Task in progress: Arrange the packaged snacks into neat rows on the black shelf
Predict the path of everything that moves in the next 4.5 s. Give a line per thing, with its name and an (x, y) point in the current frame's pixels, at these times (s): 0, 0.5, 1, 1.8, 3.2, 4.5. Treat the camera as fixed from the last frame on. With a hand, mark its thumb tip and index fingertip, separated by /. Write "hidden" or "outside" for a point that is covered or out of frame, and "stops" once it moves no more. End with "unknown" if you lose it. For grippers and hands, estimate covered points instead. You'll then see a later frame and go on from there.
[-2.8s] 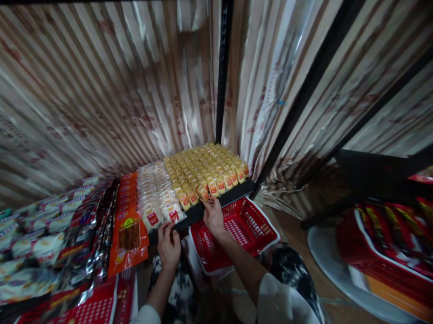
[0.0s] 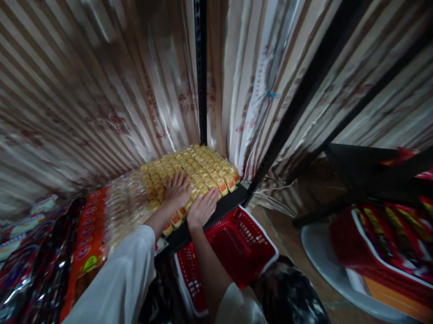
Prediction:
left hand: (191, 184)/(188, 174) (196, 176)/(193, 168) (201, 174)/(197, 166) (180, 202)/(179, 189) (93, 267)/(100, 248) (108, 218)/(109, 211)
right hand: (201, 196)/(214, 187) (201, 196)/(214, 188) (201, 196)/(213, 188) (204, 196)/(214, 188) (137, 266)/(137, 248) (114, 263)/(109, 247)

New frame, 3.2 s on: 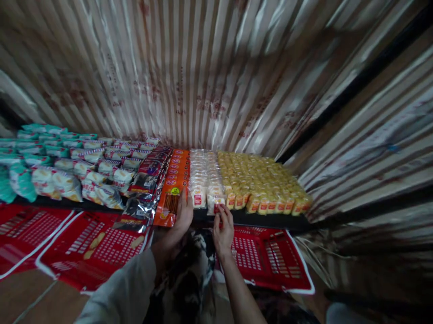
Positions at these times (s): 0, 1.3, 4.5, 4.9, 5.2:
left hand: (188, 197)/(188, 189) (198, 174)/(194, 170) unknown
right hand: (219, 215)/(218, 205) (192, 203)/(192, 192) stops

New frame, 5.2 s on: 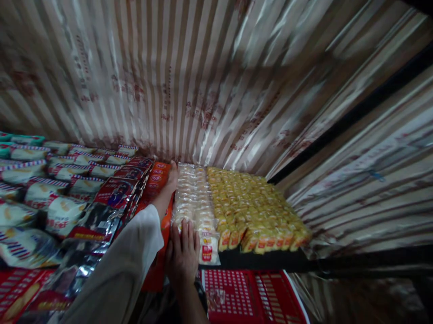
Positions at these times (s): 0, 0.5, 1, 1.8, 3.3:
right hand: (173, 241)/(174, 224) (171, 240)/(174, 223) (188, 251)/(191, 232) (214, 258)/(215, 245) (222, 254)/(218, 249)

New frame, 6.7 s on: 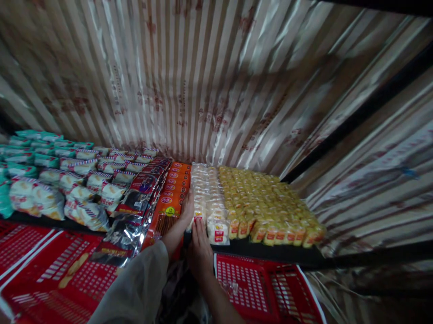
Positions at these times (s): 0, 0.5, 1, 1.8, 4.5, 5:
right hand: (197, 243)/(195, 223) (198, 244)/(195, 223) (196, 244)/(194, 223) (196, 240)/(194, 221) (168, 190)/(174, 183) (169, 190)/(175, 183)

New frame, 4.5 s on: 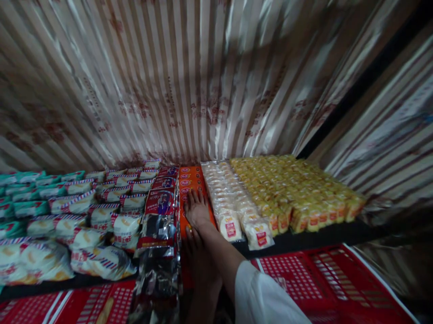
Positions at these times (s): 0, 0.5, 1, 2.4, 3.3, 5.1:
right hand: (186, 202)/(189, 192) (186, 202)/(190, 191) (208, 241)/(205, 221) outside outside unknown

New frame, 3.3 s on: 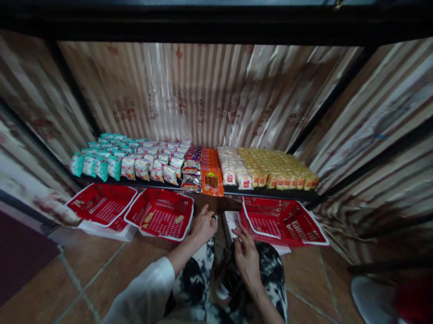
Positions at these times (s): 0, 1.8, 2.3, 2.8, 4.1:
left hand: (211, 221)/(214, 215) (175, 227)/(177, 226) unknown
right hand: (236, 240)/(231, 233) (233, 274)/(226, 265) (216, 242)/(210, 236) (190, 195)/(184, 191) (194, 151)/(193, 154)

